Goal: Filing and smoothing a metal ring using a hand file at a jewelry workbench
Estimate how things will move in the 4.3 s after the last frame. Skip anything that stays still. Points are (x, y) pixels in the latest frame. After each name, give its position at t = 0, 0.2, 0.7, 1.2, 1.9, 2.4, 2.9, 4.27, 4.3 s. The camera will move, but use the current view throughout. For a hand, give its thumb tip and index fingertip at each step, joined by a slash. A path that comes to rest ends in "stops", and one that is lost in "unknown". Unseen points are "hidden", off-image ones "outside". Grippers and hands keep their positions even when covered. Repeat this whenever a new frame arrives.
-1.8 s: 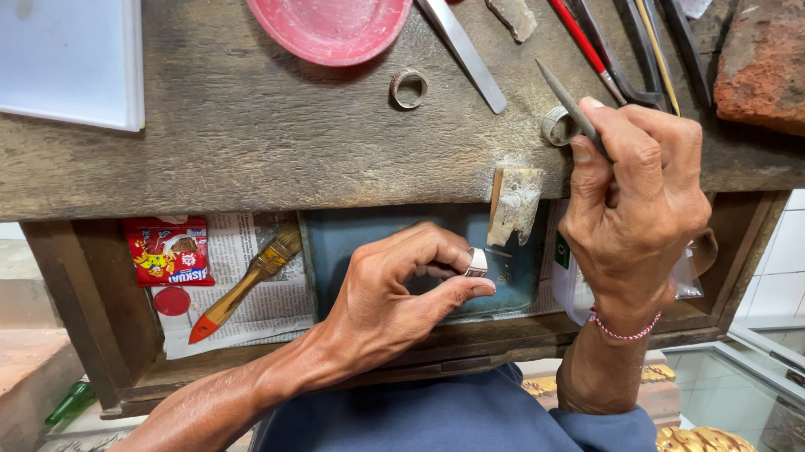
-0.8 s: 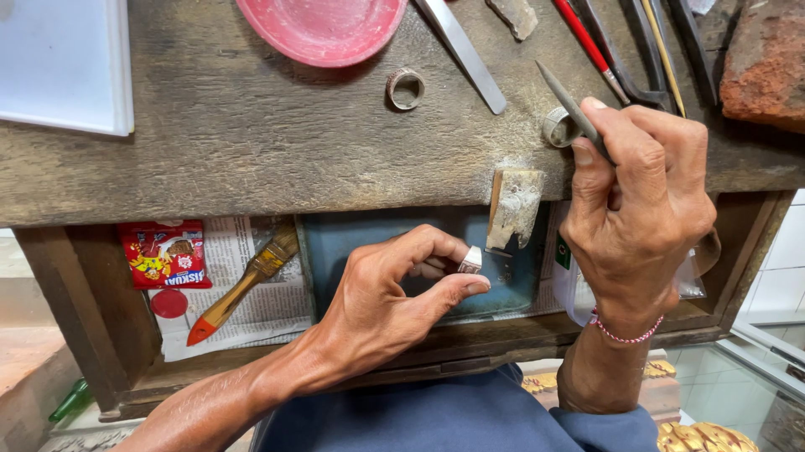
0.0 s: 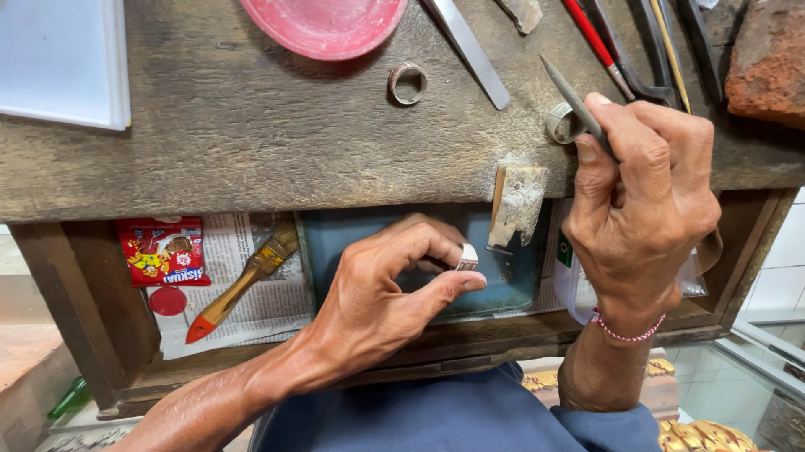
wide silver ring: (468, 257) (466, 259) (467, 257) (467, 260) (465, 256) (463, 256) (465, 261) (457, 270) (457, 270)
left hand: (480, 281)/(460, 274) (481, 284)/(460, 270) (475, 279)/(455, 273) (475, 281)/(458, 271) (475, 281)/(454, 269) (473, 281)/(448, 256) (474, 284)/(468, 251) (447, 267)/(488, 251) (446, 267)/(488, 251)

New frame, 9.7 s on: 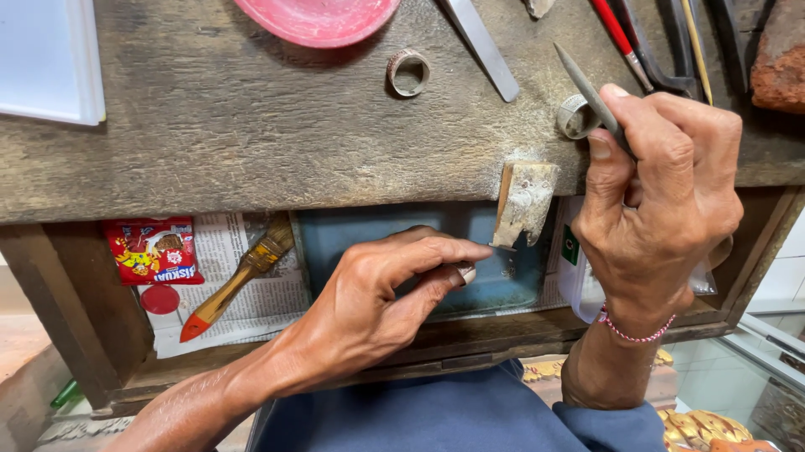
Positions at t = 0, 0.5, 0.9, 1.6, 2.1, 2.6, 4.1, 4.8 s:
wide silver ring: (467, 272) (463, 276) (476, 281) (469, 271) (468, 267) (463, 256) stops
left hand: (462, 278)/(490, 257) (467, 279)/(483, 265) (464, 301)/(500, 265) (472, 298)/(476, 256) (471, 290)/(484, 248) (447, 258)/(487, 243) (470, 283)/(479, 241) (475, 297)/(479, 239)

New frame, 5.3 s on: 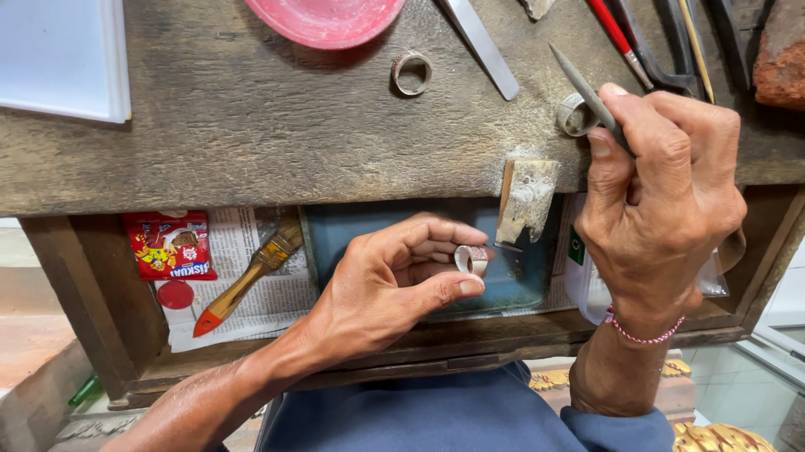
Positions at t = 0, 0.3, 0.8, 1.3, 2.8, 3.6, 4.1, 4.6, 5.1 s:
wide silver ring: (472, 260) (472, 261) (472, 262) (464, 260) (509, 288) (509, 288) (513, 282) (509, 264) (521, 258)
pointed metal hand file: (590, 97) (590, 95) (590, 96) (591, 99) (533, 261) (519, 259) (535, 270) (535, 263) (577, 247)
left hand: (476, 289)/(485, 243) (476, 292)/(484, 245) (475, 291)/(487, 250) (479, 291)/(481, 246) (522, 320)/(497, 300) (522, 318)/(497, 301) (521, 313)/(510, 285) (512, 292)/(512, 273) (516, 281)/(521, 268)
right hand: (604, 129)/(614, 89) (604, 129)/(611, 89) (603, 129)/(612, 89) (606, 129)/(617, 92) (528, 259)/(531, 248) (521, 257)/(523, 246) (540, 277)/(530, 257) (535, 262)/(533, 247) (580, 266)/(582, 235)

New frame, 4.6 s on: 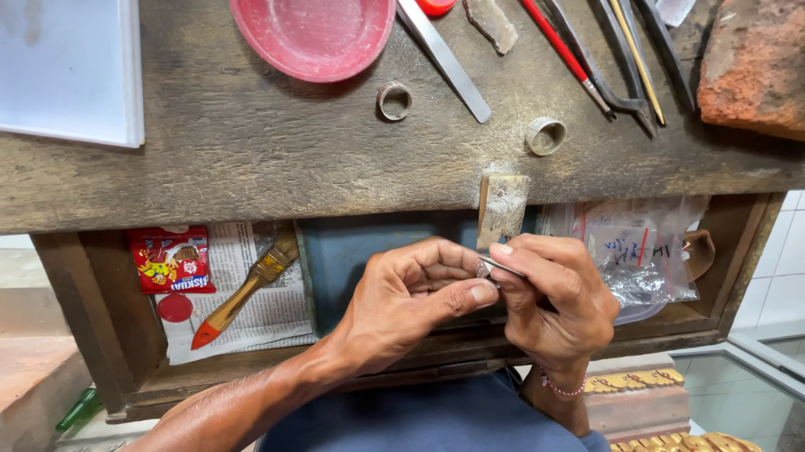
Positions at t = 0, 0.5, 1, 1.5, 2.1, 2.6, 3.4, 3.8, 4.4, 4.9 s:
wide silver ring: (484, 270) (494, 264) (492, 259) (489, 258) (493, 260) (495, 259) (493, 255) stops
pointed metal hand file: (506, 267) (543, 252) (496, 248) (495, 248) (511, 262) (500, 271) (485, 258) (506, 271) (480, 239) (504, 272)
left hand: (486, 295)/(488, 278) (489, 284)/(495, 273) (490, 281)/(490, 272) (492, 279)/(493, 271) (487, 279)/(495, 271) (485, 274)/(495, 274) stops
right hand: (506, 266)/(503, 253) (547, 269)/(547, 242) (523, 282)/(515, 259) (522, 286)/(513, 257) (538, 291)/(531, 274) (544, 295)/(524, 282) (525, 291)/(508, 265) (552, 302)/(531, 284) (540, 266)/(503, 249) (569, 296)/(532, 281)

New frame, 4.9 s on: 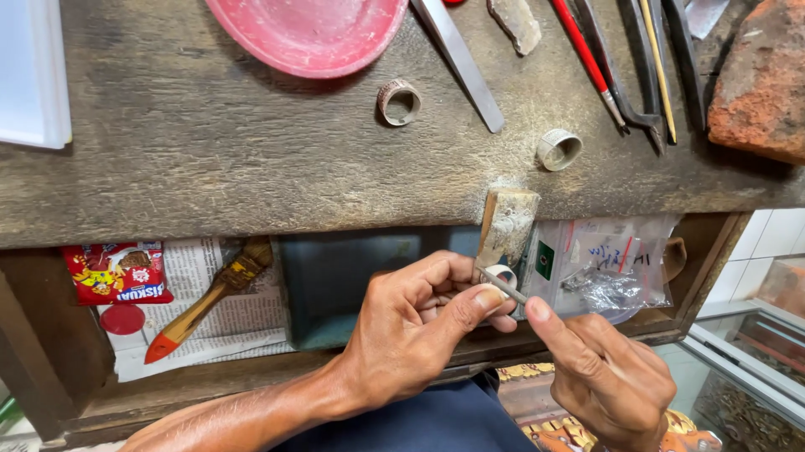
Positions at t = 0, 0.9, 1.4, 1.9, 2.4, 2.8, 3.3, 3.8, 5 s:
pointed metal hand file: (509, 290) (511, 291) (511, 252) (507, 288) (526, 280) (499, 281) (515, 292) (501, 258) (504, 281)
right hand: (576, 318)/(541, 303) (571, 320)/(541, 304) (571, 291)/(541, 273) (578, 312)/(537, 301) (572, 309)/(552, 296) (565, 311)/(527, 294) (573, 324)/(547, 306) (586, 298)/(532, 274) (567, 311)/(530, 293)

